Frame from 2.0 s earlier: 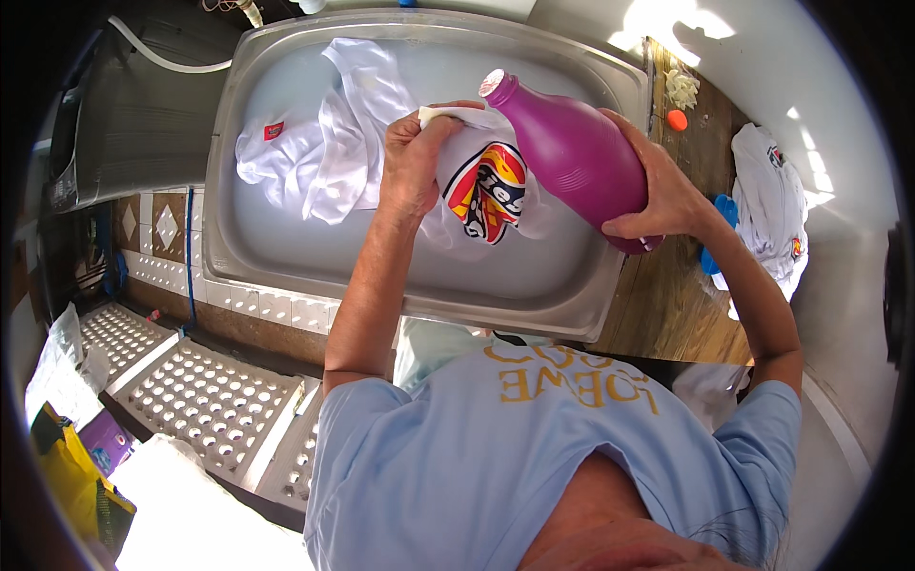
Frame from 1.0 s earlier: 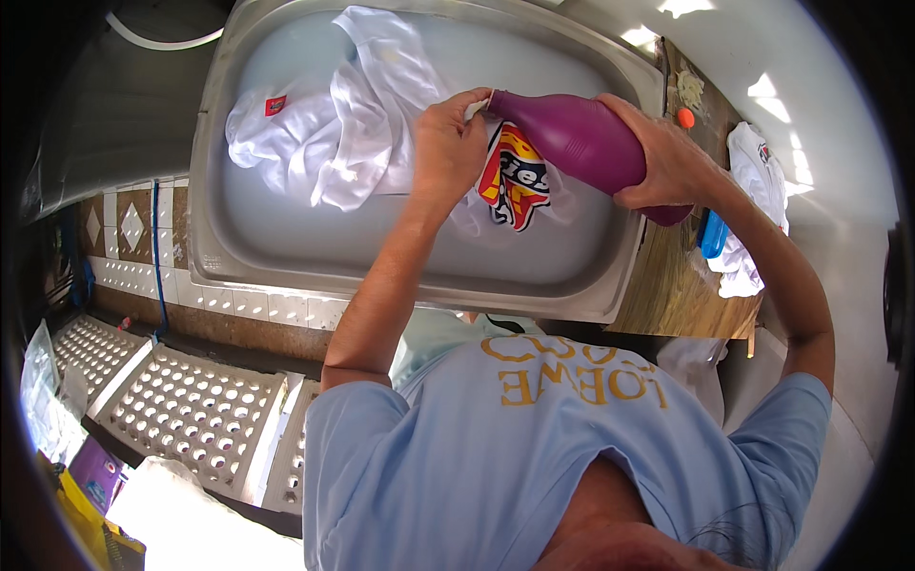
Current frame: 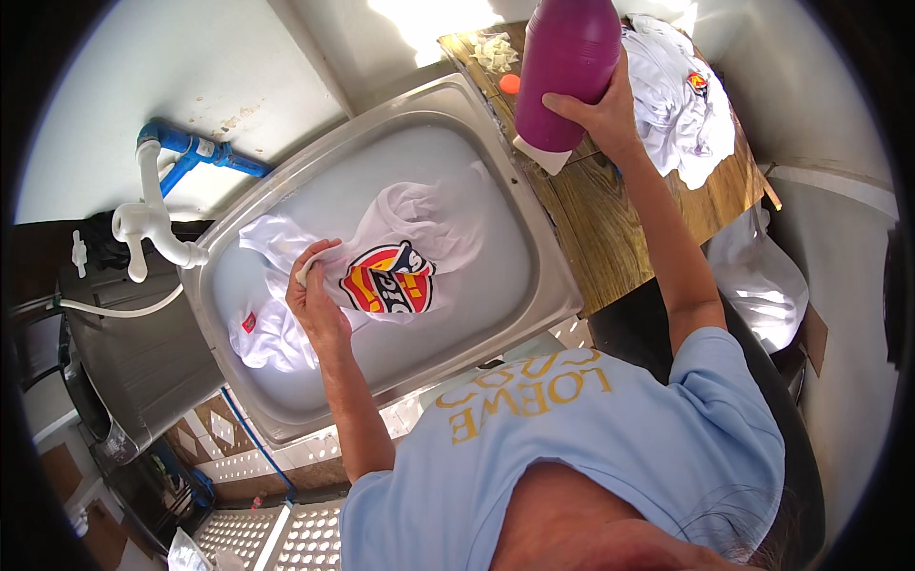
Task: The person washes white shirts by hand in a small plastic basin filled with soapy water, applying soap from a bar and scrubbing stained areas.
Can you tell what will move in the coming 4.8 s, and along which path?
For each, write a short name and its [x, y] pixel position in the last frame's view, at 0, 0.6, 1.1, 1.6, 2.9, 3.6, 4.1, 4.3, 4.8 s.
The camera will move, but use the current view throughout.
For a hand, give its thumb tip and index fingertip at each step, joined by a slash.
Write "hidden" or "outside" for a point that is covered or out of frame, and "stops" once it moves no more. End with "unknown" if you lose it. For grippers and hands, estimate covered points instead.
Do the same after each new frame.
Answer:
purple plastic bottle: [566, 64] [573, 34] stops
white shirt with logo: [392, 271] [386, 276] [381, 289] [380, 288] [407, 294] stops
white shirt with logo: [689, 114] [689, 114] [689, 114] [689, 114] [799, 199] [695, 373] [640, 363] [607, 380] [592, 398]
left hand: [318, 264]/[321, 243] [316, 268]/[334, 260] [336, 283]/[335, 293] [342, 300]/[336, 294] [477, 188]/[480, 172] [726, 523]/[735, 521] [688, 538]/[681, 516] [662, 529]/[643, 517] [644, 526]/[624, 519]
right hand: [549, 97]/[581, 35] [513, 129]/[554, 91] [404, 247]/[394, 227] [422, 176]/[418, 166] [862, 201]/[861, 189] [782, 321]/[788, 316] [654, 387]/[659, 384] [612, 413]/[617, 410] [597, 418]/[601, 415]

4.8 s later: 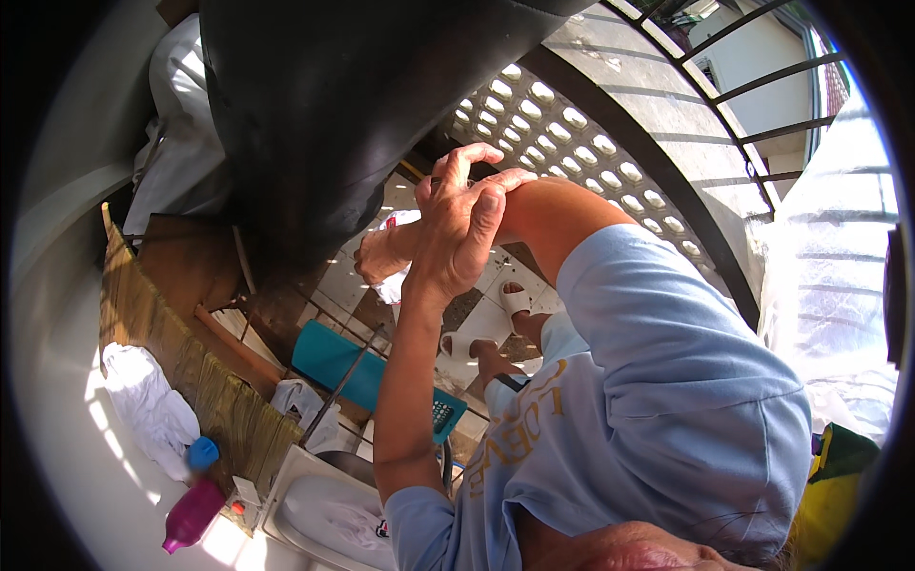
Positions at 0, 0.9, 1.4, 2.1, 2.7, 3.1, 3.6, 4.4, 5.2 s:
white shirt with logo: [392, 277] [420, 273] [433, 263] [446, 257] [442, 255] [469, 266] [478, 290] [385, 382] [385, 385]
left hand: [498, 196]/[527, 176] [536, 234]/[549, 207] [559, 256]/[567, 222] [599, 216]/[598, 195] [560, 234]/[557, 208] [427, 291]/[400, 284] [376, 304]/[368, 305] [243, 317]/[220, 306] [329, 348]/[306, 332]
right hand: [423, 227]/[418, 221] [432, 235]/[425, 229] [441, 236]/[433, 229] [451, 239]/[442, 233] [444, 251]/[434, 244] [468, 232]/[449, 220] [528, 164]/[513, 146] [403, 292]/[396, 288] [295, 292]/[276, 287]

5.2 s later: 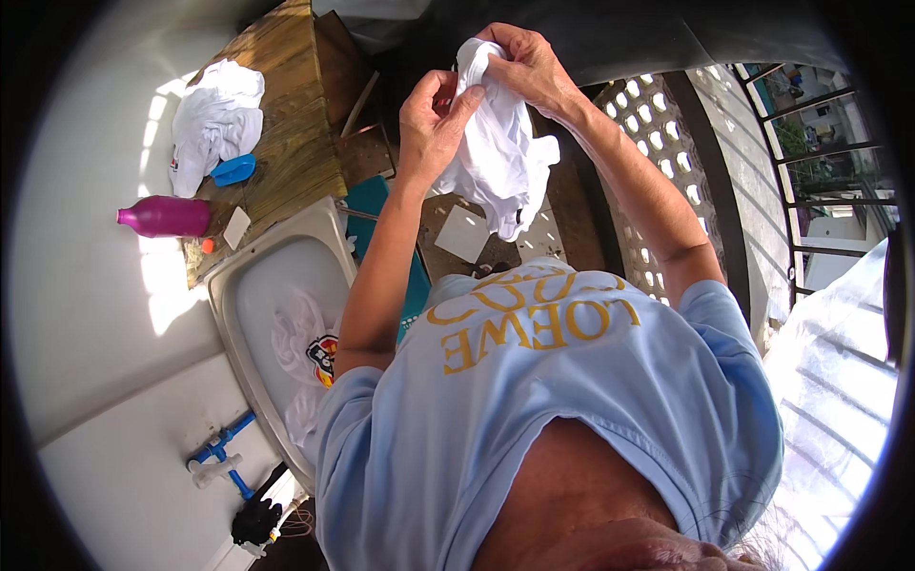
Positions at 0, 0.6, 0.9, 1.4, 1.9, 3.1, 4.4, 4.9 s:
white shirt with logo: [496, 143] [482, 109] [498, 109] [496, 92] [472, 119] [480, 171] [422, 238] [413, 242]
left hand: [486, 93]/[471, 84] [458, 15]/[454, 11] [498, 67]/[478, 36] [458, 15]/[471, 27] [351, 69]/[358, 71] [367, 106]/[379, 94] [324, 228]/[326, 208] [299, 260]/[314, 233]
right hand: [486, 61]/[473, 54] [505, 135]/[501, 125] [497, 50]/[483, 58] [513, 146]/[541, 113] [554, 83]/[544, 79] [581, 90]/[568, 84] [473, 328]/[454, 323] [486, 291]/[472, 288]

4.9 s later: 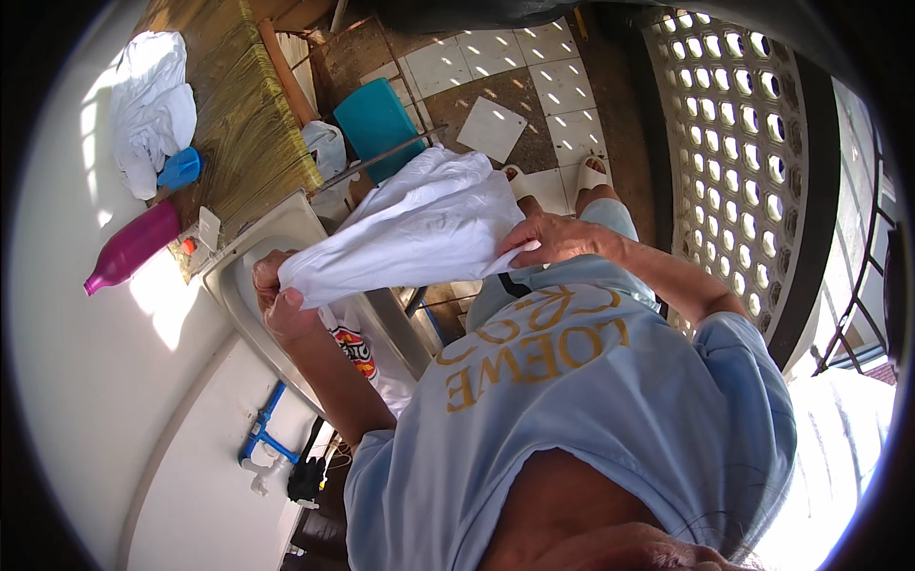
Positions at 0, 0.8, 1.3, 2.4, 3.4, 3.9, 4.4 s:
white shirt with logo: [422, 226] [324, 199] [403, 316] [408, 221] [321, 195] [220, 272] [236, 281]
left hand: [280, 309]/[289, 256] [248, 354]/[173, 264] [304, 383]/[243, 372] [336, 232]/[327, 208] [53, 258]/[48, 217] [57, 451]/[57, 423] [99, 497]/[95, 477]
right hand: [518, 266]/[501, 256] [438, 130]/[386, 163] [463, 172]/[464, 165] [351, 114]/[339, 127] [414, 54]/[381, 3] [431, 113]/[440, 121] [361, 3]/[364, 4]

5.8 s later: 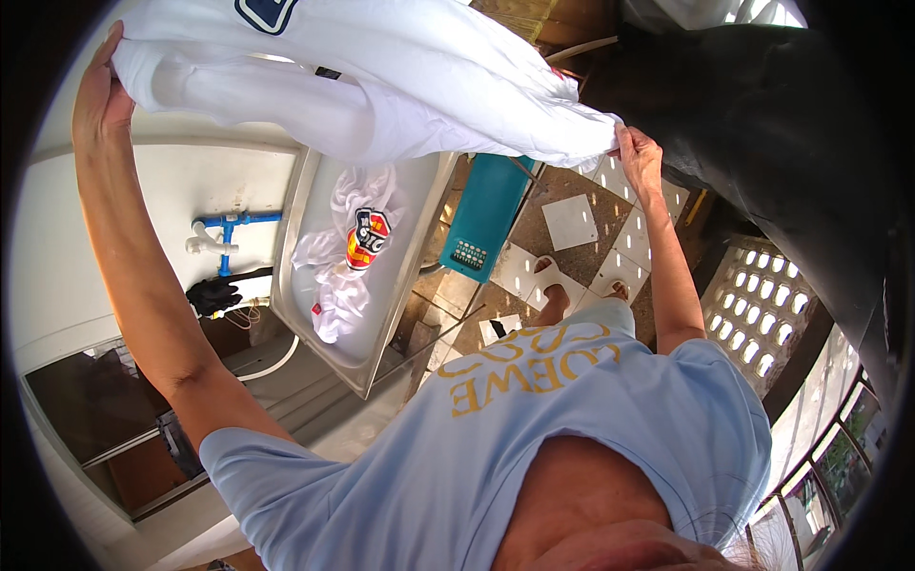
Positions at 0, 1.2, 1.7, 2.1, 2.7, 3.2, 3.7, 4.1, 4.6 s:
white shirt with logo: [372, 79] [542, 101] [568, 104] [578, 157] [637, 131] [549, 196] [531, 213] [489, 209] [499, 191]
right hand: [617, 125]/[614, 139] [824, 195]/[779, 142] [783, 272]/[757, 198] [828, 236]/[722, 131] unknown

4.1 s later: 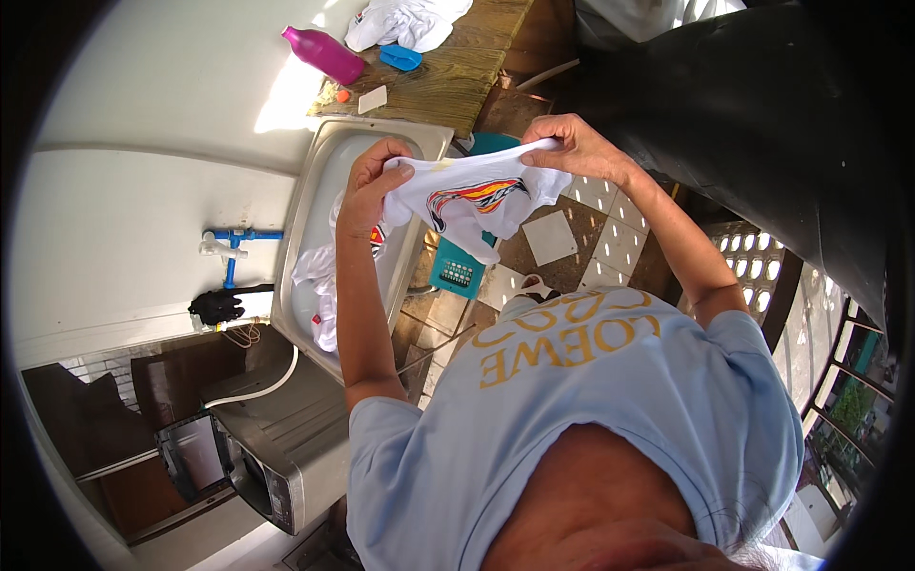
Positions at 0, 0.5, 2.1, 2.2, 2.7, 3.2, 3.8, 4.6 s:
purple plastic bottle: [326, 54] [326, 54] [326, 54] [326, 54] [326, 54] hidden hidden [304, 67]
white shirt with logo: [469, 197] [476, 183] [322, 165] [303, 166] [313, 169] [361, 197] [357, 200] [353, 186]
left hand: [408, 167]/[407, 163] [411, 185]/[405, 181] unknown
right hand: [528, 162]/[523, 155] [513, 124]/[508, 117] [255, 80]/[244, 81] [254, 89]/[244, 90] [338, 155]/[319, 129] [376, 181]/[345, 178] [365, 186]/[349, 176] [333, 81]/[337, 32]

